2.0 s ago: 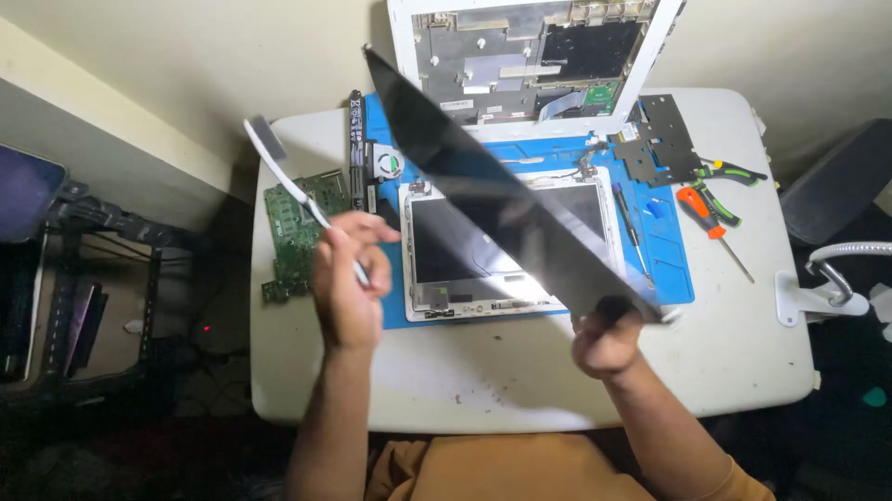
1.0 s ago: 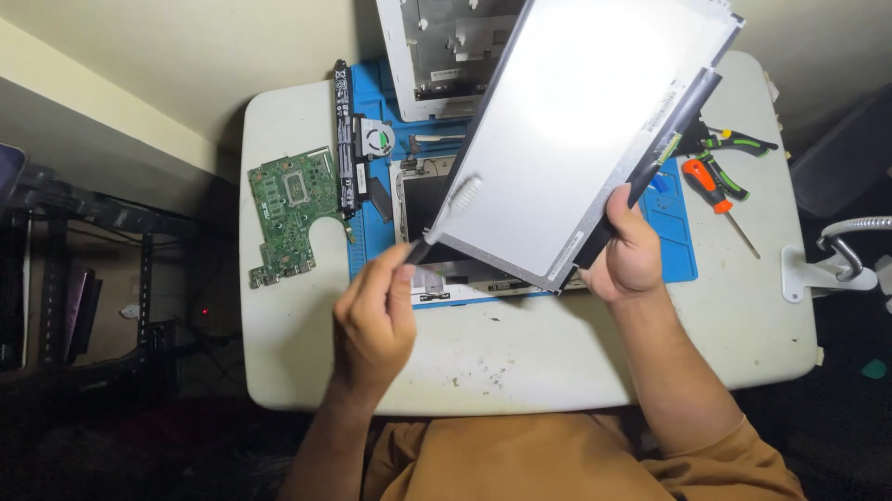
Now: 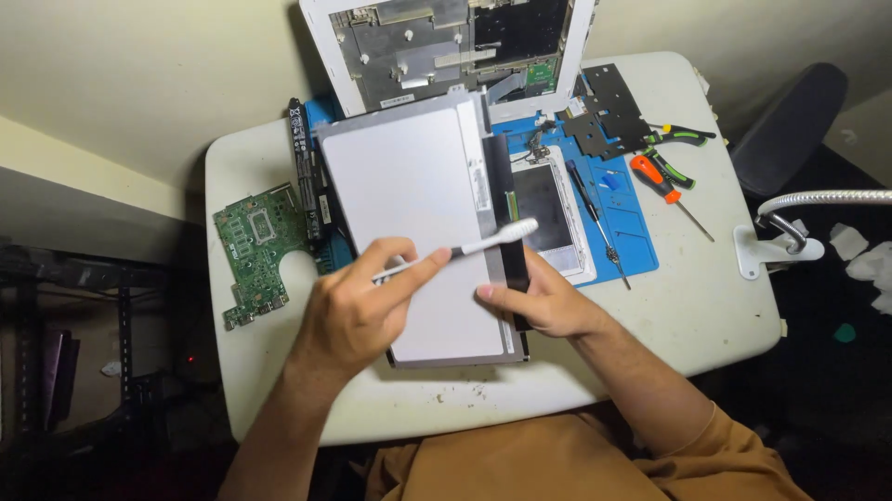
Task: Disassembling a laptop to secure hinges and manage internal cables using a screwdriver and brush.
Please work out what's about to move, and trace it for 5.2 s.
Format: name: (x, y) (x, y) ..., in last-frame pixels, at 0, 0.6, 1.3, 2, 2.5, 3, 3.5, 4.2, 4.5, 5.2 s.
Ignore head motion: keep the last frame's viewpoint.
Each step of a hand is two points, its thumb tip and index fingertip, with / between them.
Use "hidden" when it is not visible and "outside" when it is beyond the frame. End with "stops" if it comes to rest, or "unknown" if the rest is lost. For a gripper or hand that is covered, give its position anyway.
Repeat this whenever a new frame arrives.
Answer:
laptop LCD panel: (422, 230) (458, 233) (622, 170) (590, 173) (517, 123) (366, 96) (416, 100) (424, 99) (421, 99) (416, 100)
white and grey toothbrush: (457, 252) (376, 195) (425, 148) (447, 144) (455, 141) (463, 138) hidden hidden hidden hidden
display cable with gold connector: (473, 177) (473, 177) (473, 177) (473, 177) (482, 172) (489, 168) (481, 169) (492, 160) (484, 164) (478, 167)
left hand: (412, 267)/(443, 260) (333, 222)/(358, 210) (397, 154)/(418, 147) (448, 153)/(448, 136) (443, 260)/(414, 216) (334, 150)/(294, 146) (373, 147)/(345, 138) (381, 144)/(358, 137) (387, 147)/(363, 142) (381, 154)/(359, 157)
right hand: (478, 296)/(474, 275) (516, 286)/(506, 262) (653, 226)/(635, 184) (631, 228)/(619, 183) (521, 200)/(501, 162) (502, 195)/(506, 161) (486, 177)/(484, 168) (492, 166)/(490, 163) (488, 176)/(488, 166) (483, 170)/(518, 171)

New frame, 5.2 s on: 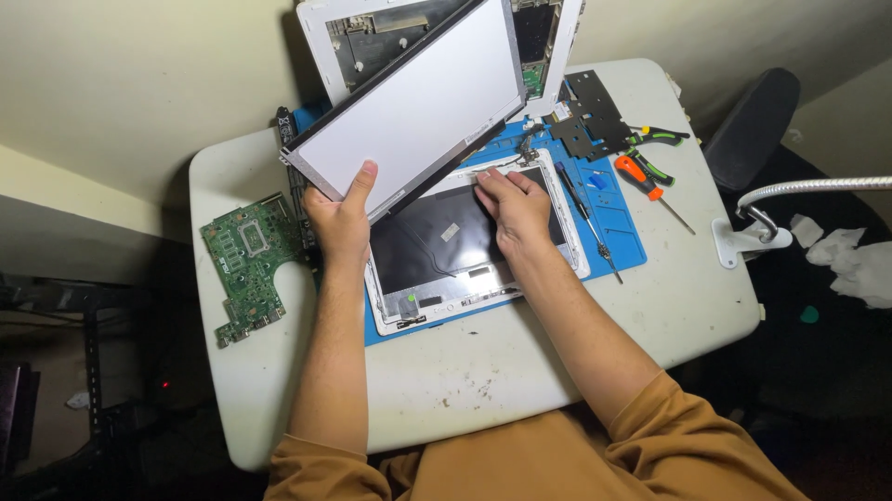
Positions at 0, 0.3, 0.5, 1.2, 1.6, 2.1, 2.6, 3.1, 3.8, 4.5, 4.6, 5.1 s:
right hand: (478, 175)/(510, 176) (477, 176)/(496, 172) (480, 176)/(492, 170) (482, 172)/(500, 168) (486, 175)/(519, 169) stops

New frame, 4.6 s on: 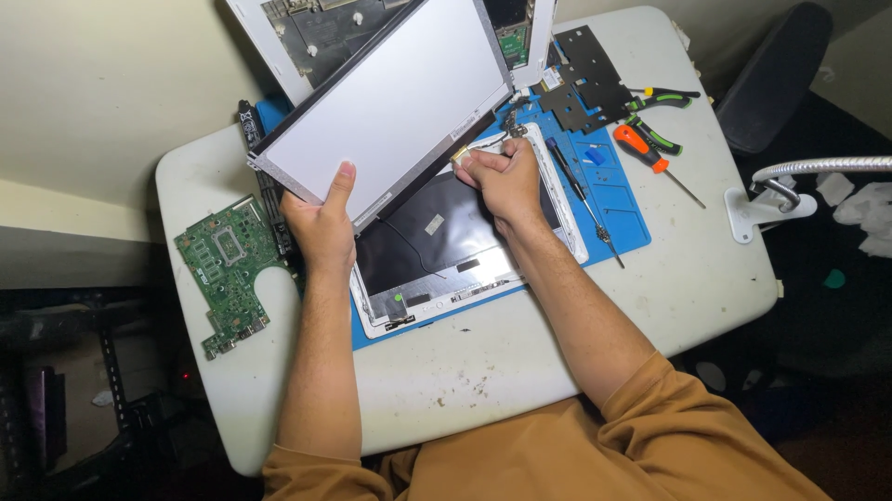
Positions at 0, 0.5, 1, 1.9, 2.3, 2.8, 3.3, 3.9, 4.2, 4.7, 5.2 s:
right hand: (467, 158)/(500, 147) (467, 156)/(501, 144) (467, 157)/(500, 145) (467, 160)/(499, 146) (467, 160)/(499, 146) (466, 158)/(500, 147) (467, 156)/(501, 147) (455, 159)/(454, 151) (462, 153)/(462, 158) stops

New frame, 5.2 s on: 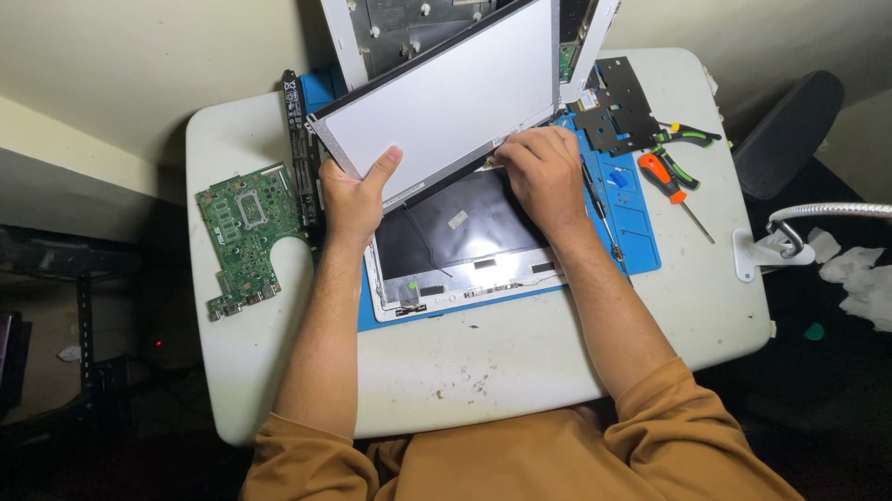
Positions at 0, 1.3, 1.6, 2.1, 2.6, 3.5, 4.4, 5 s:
laptop LCD panel: (443, 102) (472, 126) (467, 114) (444, 97) (433, 98) (493, 158) (486, 220) (490, 224)
left hand: (409, 144)/(382, 139) (400, 158)/(394, 153) (395, 153)/(388, 147) (386, 147)/(371, 129) (378, 145)/(358, 125) (418, 178)/(414, 173) (411, 258)/(375, 210) (359, 202)/(357, 181)
right hand: (499, 148)/(499, 159) (562, 112)/(580, 111) (568, 101)/(570, 84) (557, 78)/(554, 55) (561, 117)/(557, 91) (590, 149)/(599, 123) (543, 246)/(524, 239) (539, 267)/(520, 249)

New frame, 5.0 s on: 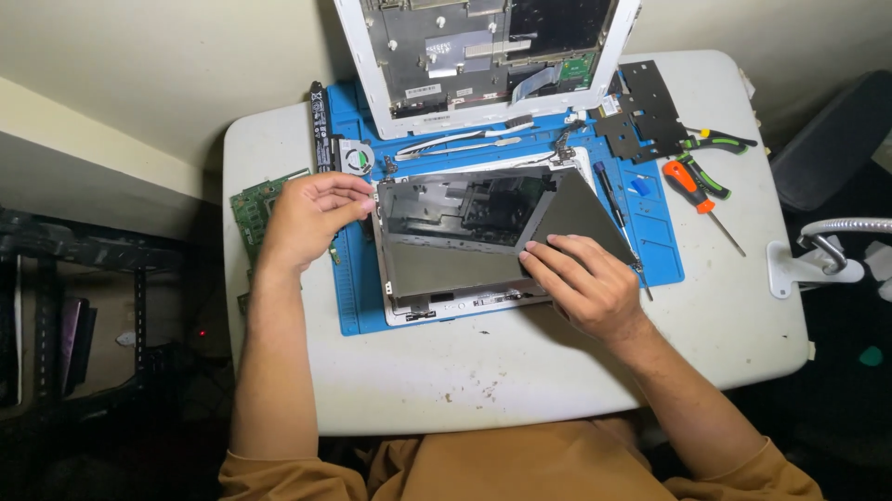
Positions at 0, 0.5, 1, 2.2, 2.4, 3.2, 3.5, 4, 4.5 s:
left hand: (371, 207)/(370, 187) (405, 139)/(399, 118) (428, 243)/(424, 238) (439, 299)/(433, 253) (447, 311)/(433, 251) (448, 306)/(424, 258) (429, 279)/(396, 256) (475, 212)/(468, 184) (480, 177)/(473, 175)
right hand: (538, 275)/(522, 256) (524, 287)/(509, 277) (512, 297)/(505, 284) (600, 279)/(599, 220) (612, 262)/(601, 218) (592, 290)/(604, 230) (568, 284)/(598, 237) (563, 302)/(589, 243) (571, 287)/(602, 242)

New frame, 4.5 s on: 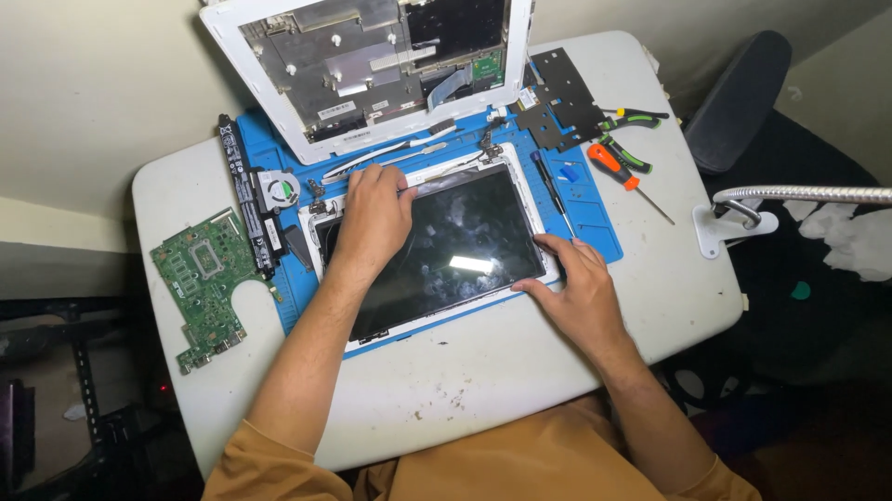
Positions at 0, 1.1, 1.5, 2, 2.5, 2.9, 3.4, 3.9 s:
left hand: (410, 191)/(403, 190) (409, 184)/(404, 182) (443, 249)/(412, 206) (417, 254)/(388, 205) (417, 254)/(391, 207) (425, 224)/(419, 188) (430, 197)/(443, 172) (431, 191)/(431, 166)
right hand: (516, 287)/(538, 238) (512, 283)/(523, 241) (474, 288)/(480, 235) (465, 268)/(465, 225) (436, 227)/(452, 170) (438, 229)/(450, 173) (440, 233)/(453, 172) (433, 233)/(448, 167)

